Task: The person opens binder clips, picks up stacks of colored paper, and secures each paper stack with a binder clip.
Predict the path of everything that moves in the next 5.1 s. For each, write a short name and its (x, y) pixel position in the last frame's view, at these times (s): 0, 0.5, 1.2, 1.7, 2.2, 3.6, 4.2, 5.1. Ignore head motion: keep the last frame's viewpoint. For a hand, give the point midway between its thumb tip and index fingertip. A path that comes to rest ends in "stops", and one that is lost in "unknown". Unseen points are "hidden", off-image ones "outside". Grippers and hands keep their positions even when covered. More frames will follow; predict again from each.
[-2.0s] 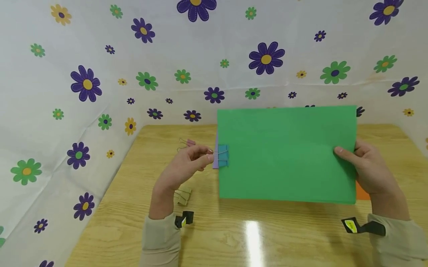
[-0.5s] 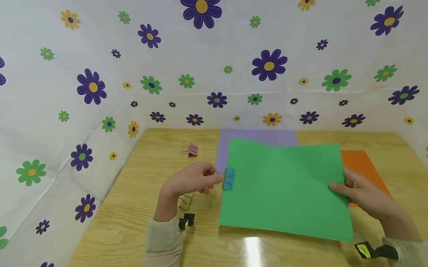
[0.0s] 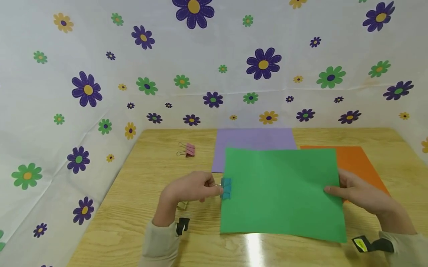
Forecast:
green paper stack: (282, 193) (280, 197) (276, 198) (273, 201) (274, 202) stops
blue binder clip: (226, 188) (223, 193) (221, 194) (219, 195) stops
left hand: (211, 189) (208, 193) stops
right hand: (307, 176) (307, 180) (303, 181) (303, 190) (304, 193) (302, 192) (302, 193) (299, 190)

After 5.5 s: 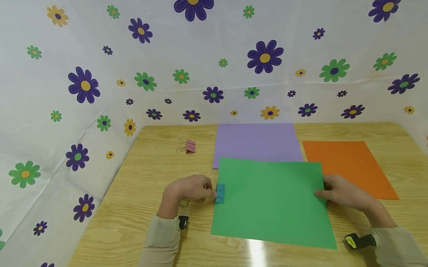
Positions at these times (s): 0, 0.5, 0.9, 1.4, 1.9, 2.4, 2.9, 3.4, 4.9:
green paper stack: (272, 202) (273, 202) (272, 202) (271, 201) (268, 201) (265, 200) (263, 200) stops
left hand: (208, 192) (208, 191) (208, 191) (207, 191) (205, 191) (203, 190) (202, 190) (201, 189) (200, 186)
right hand: (300, 187) (300, 186) (300, 187) (301, 189) (302, 188) (296, 178) stops

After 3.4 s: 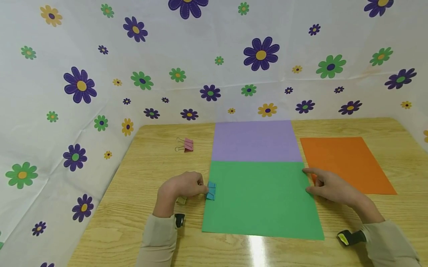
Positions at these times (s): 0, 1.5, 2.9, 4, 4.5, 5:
left hand: (199, 187) (198, 185) (191, 179) (184, 178) (170, 179) (155, 176)
right hand: (291, 176) (291, 175) (272, 142) unknown

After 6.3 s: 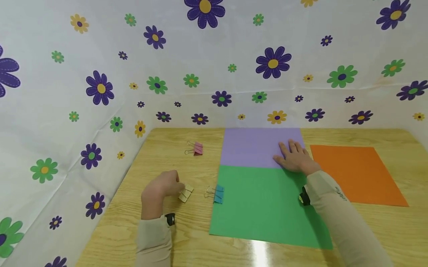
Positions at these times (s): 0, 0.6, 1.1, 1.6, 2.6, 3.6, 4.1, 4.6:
yellow binder clip: (185, 194) (185, 193) (183, 191) (184, 194) (189, 186) (193, 179) (197, 174) (204, 167)
left hand: (176, 184) (173, 182) (173, 180) (175, 183) (183, 178) (186, 174) (192, 167) (198, 161)

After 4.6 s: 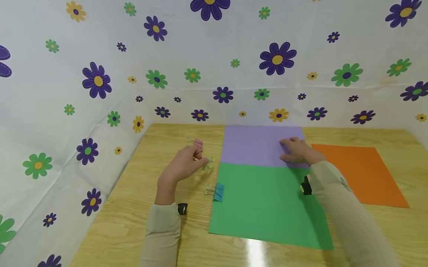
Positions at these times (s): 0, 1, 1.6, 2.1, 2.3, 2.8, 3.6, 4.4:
yellow binder clip: (207, 165) (216, 143) (216, 143) (215, 143) (217, 143) (214, 142) stops
purple paper stack: (263, 146) (264, 146) (264, 145) (263, 144) (264, 145) (266, 145) (273, 144) hidden
left hand: (198, 159) (202, 143) (200, 143) stops
right hand: (270, 148) (282, 152) (284, 151) (284, 149) (284, 149) (291, 150) (296, 144) unknown

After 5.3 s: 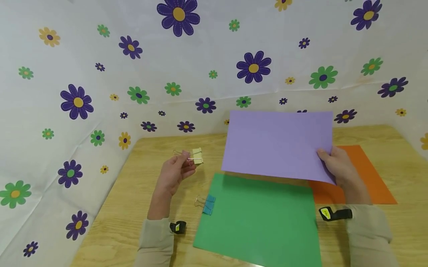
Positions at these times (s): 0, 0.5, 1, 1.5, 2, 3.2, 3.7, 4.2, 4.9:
yellow binder clip: (197, 156) (194, 156) (193, 157) (190, 155) (184, 159) (196, 161) (195, 160) (199, 161) (202, 161)
purple paper stack: (279, 145) (279, 146) (274, 148) (270, 151) (269, 153) (266, 155) (266, 157) stops
right hand: (304, 147) (304, 147) (300, 146) (296, 148) (295, 147) (294, 148) (292, 148) stops

